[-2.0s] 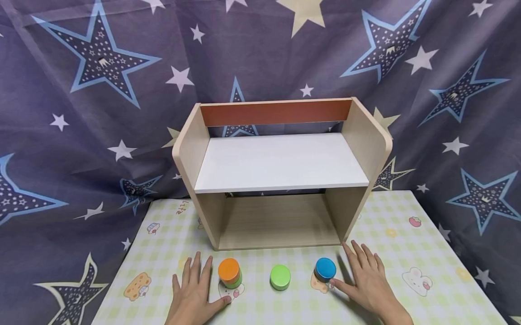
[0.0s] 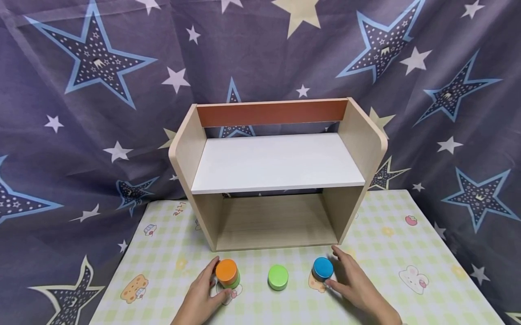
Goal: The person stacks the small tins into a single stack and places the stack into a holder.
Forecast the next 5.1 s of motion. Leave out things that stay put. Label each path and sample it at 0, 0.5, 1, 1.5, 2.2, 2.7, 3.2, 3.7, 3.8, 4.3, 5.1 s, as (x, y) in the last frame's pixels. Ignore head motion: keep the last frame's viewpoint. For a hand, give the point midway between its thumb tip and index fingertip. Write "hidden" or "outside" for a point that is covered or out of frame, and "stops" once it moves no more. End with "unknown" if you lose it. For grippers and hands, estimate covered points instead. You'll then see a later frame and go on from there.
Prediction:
blue-lidded tin: (322, 269) (322, 269) (322, 269) (322, 269) (321, 268) (318, 267) (312, 264) (303, 263) (302, 263) (293, 265) (279, 265)
right hand: (321, 260) (319, 261) (318, 262) (317, 263) (316, 261) (313, 260) (307, 257) (298, 257) (296, 257) (287, 258) (275, 259)

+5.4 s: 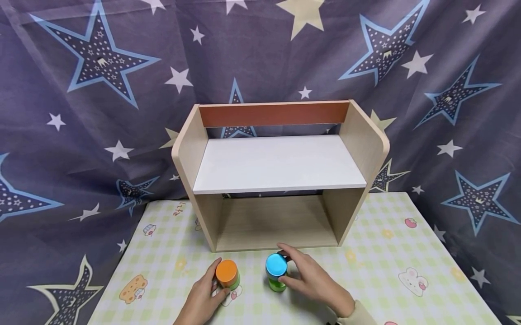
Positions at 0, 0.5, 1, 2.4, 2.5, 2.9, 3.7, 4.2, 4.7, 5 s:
blue-lidded tin: (276, 266) (271, 266) (265, 265) (245, 266) (243, 267) (238, 268) (226, 269) stops
right hand: (271, 260) (266, 260) (259, 259) (239, 260) (237, 261) (231, 262) (220, 262) stops

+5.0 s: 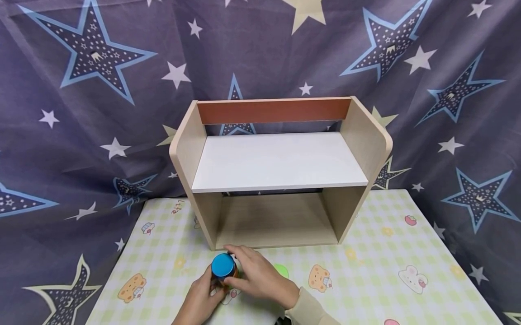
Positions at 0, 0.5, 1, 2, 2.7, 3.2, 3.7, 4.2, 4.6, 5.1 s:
right hand: (217, 261) (229, 260) (245, 258) (265, 259) (268, 266) stops

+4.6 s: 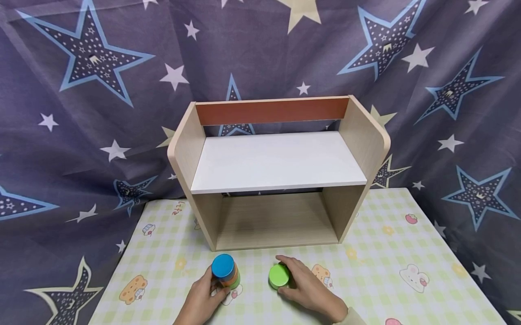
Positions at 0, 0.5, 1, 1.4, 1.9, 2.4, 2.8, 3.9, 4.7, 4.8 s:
green tin: (278, 275) (278, 275) (278, 274) (277, 273) (277, 272) (277, 271) (278, 270) (276, 267) stops
right hand: (270, 270) (270, 269) (270, 267) (269, 266) (269, 265) (269, 265) (270, 265) (267, 263) stops

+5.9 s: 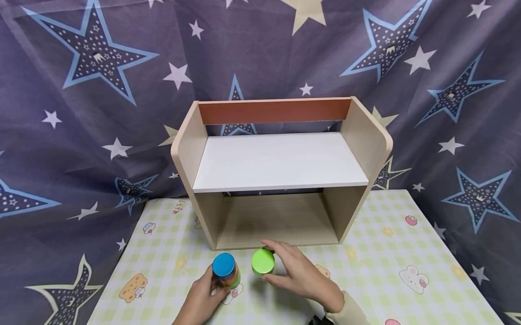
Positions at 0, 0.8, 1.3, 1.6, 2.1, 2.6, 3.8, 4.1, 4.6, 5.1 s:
green tin: (263, 262) (251, 259) (244, 258) (241, 258) (235, 259) (230, 260) (221, 262) stops
right hand: (254, 257) (243, 255) (236, 254) (232, 253) (226, 253) (221, 254) (212, 256) (214, 256) (222, 258) (231, 261)

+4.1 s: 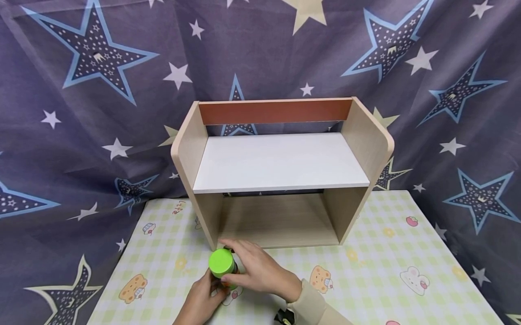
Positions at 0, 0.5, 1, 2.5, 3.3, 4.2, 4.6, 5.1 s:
orange-lidded tin: (228, 286) (228, 286) (228, 286) (228, 286) (228, 286) (236, 281) (244, 280) (255, 280)
blue-lidded tin: (225, 277) (225, 277) (225, 277) (225, 277) (225, 277) (234, 277) (243, 276) (256, 275)
green tin: (221, 263) (221, 263) (221, 263) (221, 263) (221, 263) (229, 262) (237, 260) (248, 259)
left hand: (223, 274) (223, 275) (223, 275) (223, 275) (222, 275) (228, 274) (236, 273) (246, 272)
right hand: (214, 257) (222, 259) (231, 262) (226, 269) (225, 268) (231, 267) (238, 267) (249, 266)

